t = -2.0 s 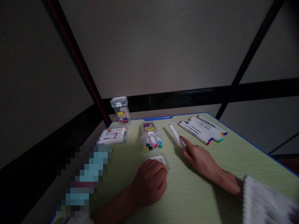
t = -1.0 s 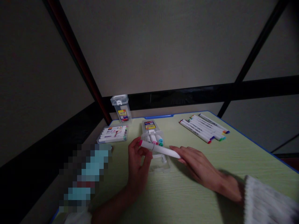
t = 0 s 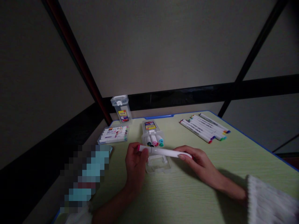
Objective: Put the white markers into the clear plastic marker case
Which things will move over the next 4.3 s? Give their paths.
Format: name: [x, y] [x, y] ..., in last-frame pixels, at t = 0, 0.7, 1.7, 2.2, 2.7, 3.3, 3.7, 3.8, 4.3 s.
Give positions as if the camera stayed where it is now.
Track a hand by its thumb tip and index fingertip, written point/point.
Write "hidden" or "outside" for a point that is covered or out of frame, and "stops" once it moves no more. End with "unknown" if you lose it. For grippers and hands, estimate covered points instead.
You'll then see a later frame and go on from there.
white marker with pink ends: [164, 152] [173, 155] [176, 166] [175, 173] [172, 173] [171, 171] [171, 170] [170, 169] [167, 165]
left hand: [148, 147]/[143, 149] [164, 167]/[162, 163] [178, 194]/[181, 184] [184, 204]/[180, 192] [180, 197]/[181, 192] [179, 199]/[183, 189] [177, 196]/[181, 187] [177, 194]/[181, 186] [176, 189]/[180, 180]
right hand: [179, 155]/[173, 155] [183, 144]/[180, 146] [176, 153]/[172, 157] [174, 157]/[167, 160] [173, 172]/[162, 173] [172, 172]/[170, 182] [173, 171]/[173, 183] [172, 171]/[174, 184] [172, 174]/[173, 183]

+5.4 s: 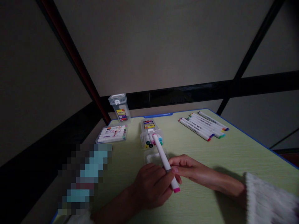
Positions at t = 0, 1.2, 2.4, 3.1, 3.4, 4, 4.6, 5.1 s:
white marker with pink ends: [165, 161] [164, 158] [165, 158] [165, 158] [165, 158] [165, 157] [162, 153] [161, 149]
left hand: [174, 183]/[177, 174] [171, 179]/[176, 171] [171, 178]/[177, 170] [171, 179]/[177, 171] [170, 178]/[176, 172] [171, 178]/[176, 173] [172, 176]/[172, 172] [168, 171]/[170, 165]
right hand: [171, 171]/[168, 178] [171, 168]/[170, 175] [171, 168]/[172, 177] [170, 169]/[171, 177] [171, 169]/[169, 176] [171, 168]/[170, 174] [171, 168]/[174, 175] [172, 170]/[174, 166]

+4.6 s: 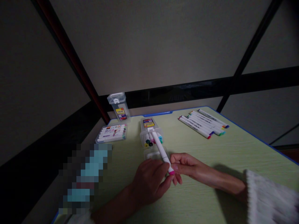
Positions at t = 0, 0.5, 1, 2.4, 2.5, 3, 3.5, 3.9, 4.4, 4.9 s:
white marker with pink ends: [162, 151] [161, 148] [161, 144] [159, 139] stops
left hand: [172, 174]/[172, 170] [168, 170]/[170, 163] [165, 168]/[168, 154] [163, 166]/[161, 144] [163, 165]/[161, 144] [163, 165]/[162, 144] [163, 165]/[161, 143] stops
right hand: [171, 167]/[174, 174] [172, 169]/[174, 164] [173, 166]/[173, 159] [175, 165]/[165, 144] [175, 165]/[165, 143] [175, 167]/[165, 142] [175, 166]/[165, 144] stops

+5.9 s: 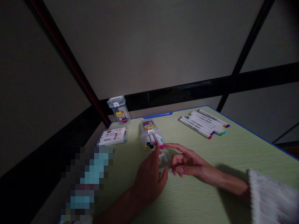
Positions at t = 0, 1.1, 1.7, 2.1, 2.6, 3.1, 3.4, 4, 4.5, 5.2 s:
white marker with pink ends: [158, 140] [157, 139] [155, 136] [155, 136] [155, 136] [155, 136] [155, 136] [158, 141] [161, 149] hidden
clear plastic marker case with hinged lid: [151, 139] [151, 139] [151, 139] [151, 139] [151, 139] [151, 139] [152, 139] [155, 141] [157, 148] [157, 149]
left hand: [163, 168]/[160, 145] [162, 167]/[160, 146] [163, 166]/[162, 144] [162, 166]/[163, 146] [164, 166]/[166, 151] [164, 166]/[167, 161] [155, 161]/[158, 153] [150, 153]/[148, 136] [151, 157]/[155, 142] [158, 165]/[157, 150]
right hand: [176, 173]/[164, 147] [176, 177]/[161, 148] [176, 177]/[161, 150] [176, 176]/[162, 152] [172, 177]/[167, 171] [174, 180]/[165, 173] [174, 179]/[162, 173] [177, 175]/[166, 169] [177, 172]/[166, 159] [176, 165]/[170, 153]

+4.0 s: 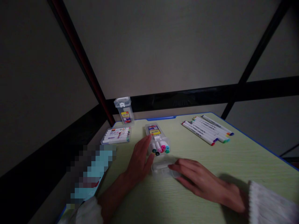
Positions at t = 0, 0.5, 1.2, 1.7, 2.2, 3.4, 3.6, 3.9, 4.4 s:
white marker with pink ends: [161, 142] [163, 150] hidden hidden hidden hidden hidden hidden hidden
clear plastic marker case with hinged lid: [158, 142] [160, 149] [160, 150] [160, 148] [160, 148] [165, 148] stops
left hand: [153, 154]/[152, 137] [154, 158]/[158, 143] [160, 165]/[160, 151] [162, 165]/[160, 151] [160, 165]/[160, 153] [164, 165]/[168, 152] [163, 167]/[168, 155] stops
right hand: [177, 177]/[167, 170] [178, 174]/[168, 161] [177, 167]/[173, 155] [175, 162]/[170, 147] [175, 163]/[171, 152] [177, 168]/[167, 153] [177, 170]/[166, 156] [178, 170]/[166, 158] [178, 169]/[165, 159]

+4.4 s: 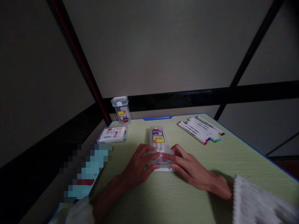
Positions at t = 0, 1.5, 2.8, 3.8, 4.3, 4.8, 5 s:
clear plastic marker case with hinged lid: [160, 147] [160, 147] [160, 147] [162, 151] [159, 152] [91, 114] [92, 109]
left hand: [159, 164]/[162, 155] [158, 163]/[163, 157] [160, 163]/[162, 156] [151, 155]/[156, 142] [153, 155]/[154, 143] [98, 119]/[86, 117] [100, 112]/[88, 109]
right hand: [172, 166]/[160, 157] [172, 165]/[161, 158] [172, 165]/[161, 155] [176, 162]/[170, 153] [186, 160]/[180, 146] [177, 162]/[172, 152] [176, 164]/[171, 154]

